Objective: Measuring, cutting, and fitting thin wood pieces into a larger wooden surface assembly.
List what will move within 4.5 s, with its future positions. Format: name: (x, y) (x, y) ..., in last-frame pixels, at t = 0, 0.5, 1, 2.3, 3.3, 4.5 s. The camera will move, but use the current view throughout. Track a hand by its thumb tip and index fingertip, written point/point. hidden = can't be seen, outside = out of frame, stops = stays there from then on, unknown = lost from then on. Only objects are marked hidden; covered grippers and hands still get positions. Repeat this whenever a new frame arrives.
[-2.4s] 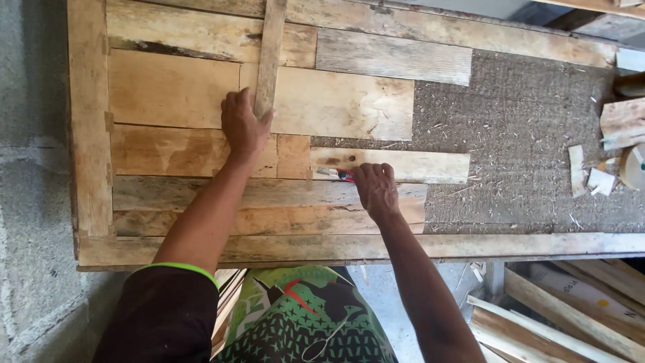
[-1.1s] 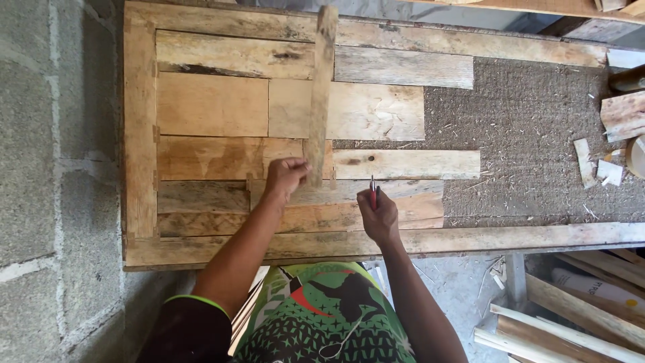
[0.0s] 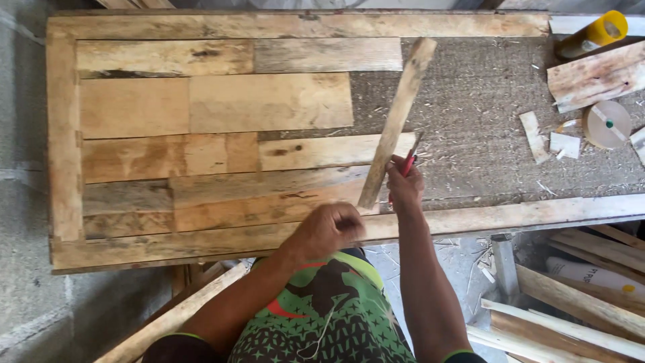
thin wood strip with a dark knot: (397, 121) (444, 123) (453, 128) (437, 119) (440, 120) (430, 121)
red utility knife: (409, 161) (458, 156) (468, 157) (460, 139) (449, 89) (443, 82)
right hand: (386, 165)/(389, 159) (443, 157)/(444, 153) (452, 160)/(456, 158) (445, 149)/(445, 147) (451, 101)/(454, 94) (445, 96)/(450, 68)

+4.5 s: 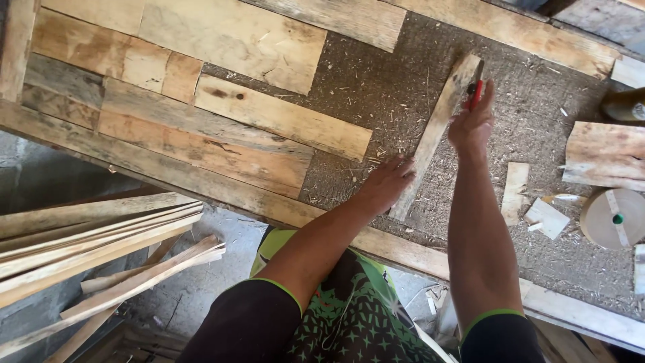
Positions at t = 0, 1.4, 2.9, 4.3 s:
red utility knife: (477, 93) (470, 83) (464, 91) (447, 138)
left hand: (395, 189)/(414, 171) (391, 201)/(418, 172) (392, 214)/(421, 170) (398, 216)/(425, 167)
right hand: (471, 112)/(492, 78) (468, 104)/(480, 73) (458, 117)/(471, 86) (441, 164)/(453, 137)

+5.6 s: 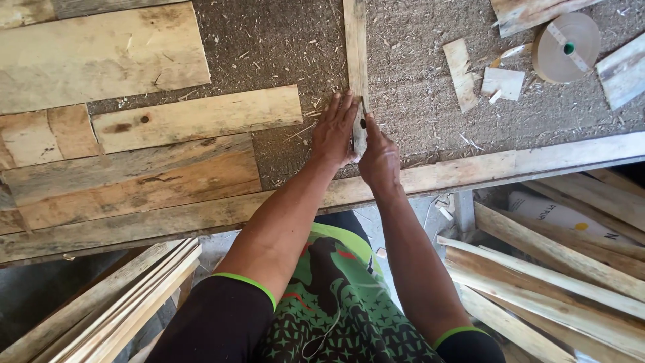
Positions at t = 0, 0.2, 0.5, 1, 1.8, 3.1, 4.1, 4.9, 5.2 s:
thin wood strip with a dark knot: (356, 61) (360, 62) (356, 61) (359, 64) (357, 61) (353, 63) (263, 103) (224, 107) (181, 95)
red utility knife: (365, 124) (368, 134) (368, 146) (370, 165) (403, 129) (460, 97) (446, 84) (403, 76) (403, 76)
narrow plain wood sliver: hidden hidden hidden hidden (366, 68) (409, 34) (447, 45) stops
left hand: (356, 157)/(355, 94) (356, 157)/(356, 97) (357, 161)/(353, 97) (358, 163)/(355, 100) (355, 141)/(353, 100) (340, 100)/(345, 112) (226, 132)/(212, 124) (208, 130)/(194, 97) (133, 131)/(108, 118)
right hand: (375, 143)/(369, 116) (376, 149)/(371, 125) (373, 160)/(370, 136) (379, 183)/(373, 157) (393, 156)/(389, 137) (433, 117)/(432, 104) (440, 117)/(428, 105) (285, 107)/(286, 95) (247, 91)/(244, 76)

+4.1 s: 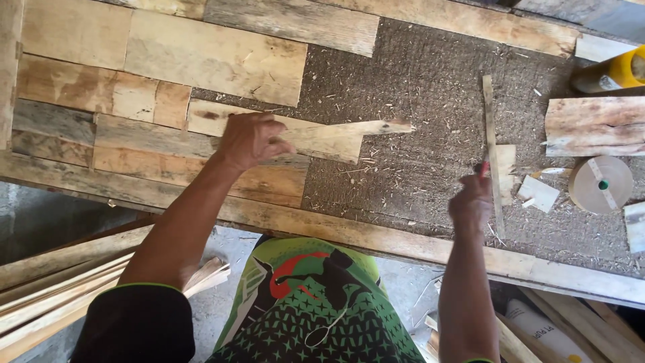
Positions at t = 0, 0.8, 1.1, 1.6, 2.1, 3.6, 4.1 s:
thin wood strip with a dark knot: (331, 131) (296, 122) (263, 99) (264, 93) (267, 97) (276, 99) (285, 101)
red utility knife: (483, 171) (453, 152) stops
left hand: (292, 143)/(281, 132) (274, 135)/(276, 106) (208, 112)/(194, 94) (215, 109)/(209, 94) (216, 110)/(216, 96) (219, 112)/(215, 96) (222, 113)/(216, 95)
right hand: (467, 196)/(460, 182) (347, 141)/(350, 132) (321, 116)/(323, 104) (313, 105)/(315, 97) (318, 108)/(317, 106) (329, 113)/(329, 100) (370, 130)/(377, 115)

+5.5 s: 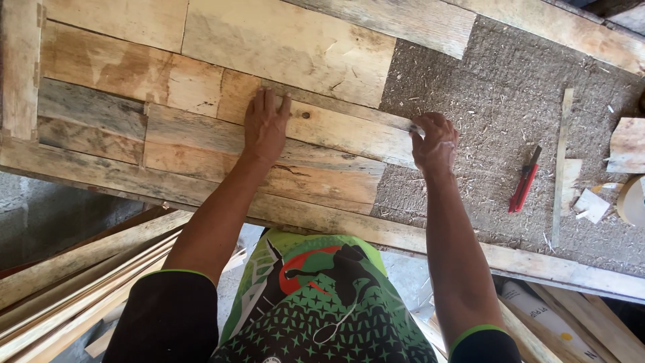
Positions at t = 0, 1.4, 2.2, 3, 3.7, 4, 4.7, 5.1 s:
thin wood strip with a dark knot: (343, 107) (355, 110) stops
red utility knife: (524, 180) (524, 180) (536, 180) (409, 151) (402, 146) stops
left hand: (284, 114)/(285, 92) (375, 142)/(386, 123) (377, 146)/(388, 124) (385, 151)/(390, 123) (390, 150)/(388, 125) (381, 145)/(391, 123) stops
right hand: (413, 134)/(413, 124) (414, 153)/(396, 130) (520, 187)/(531, 184) (406, 174)/(413, 141) (395, 172)/(409, 140) (392, 171)/(406, 138) (391, 167)/(405, 135) (395, 169)/(400, 140)

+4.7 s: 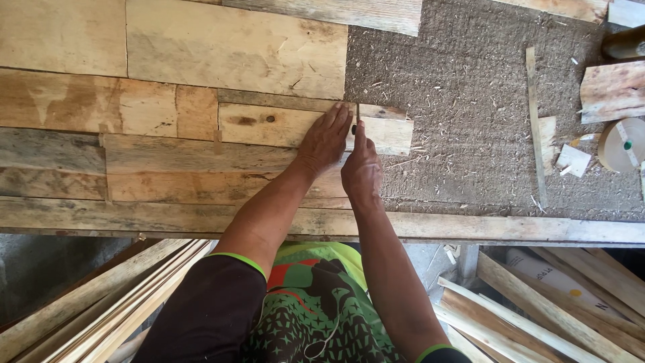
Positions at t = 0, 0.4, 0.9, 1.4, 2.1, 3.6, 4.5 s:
right hand: (357, 154)/(364, 119) (361, 155)/(361, 125) (362, 158)/(360, 132) (361, 150)/(365, 117) (365, 140)/(361, 117) (368, 143)/(369, 118) (364, 145)/(367, 112)

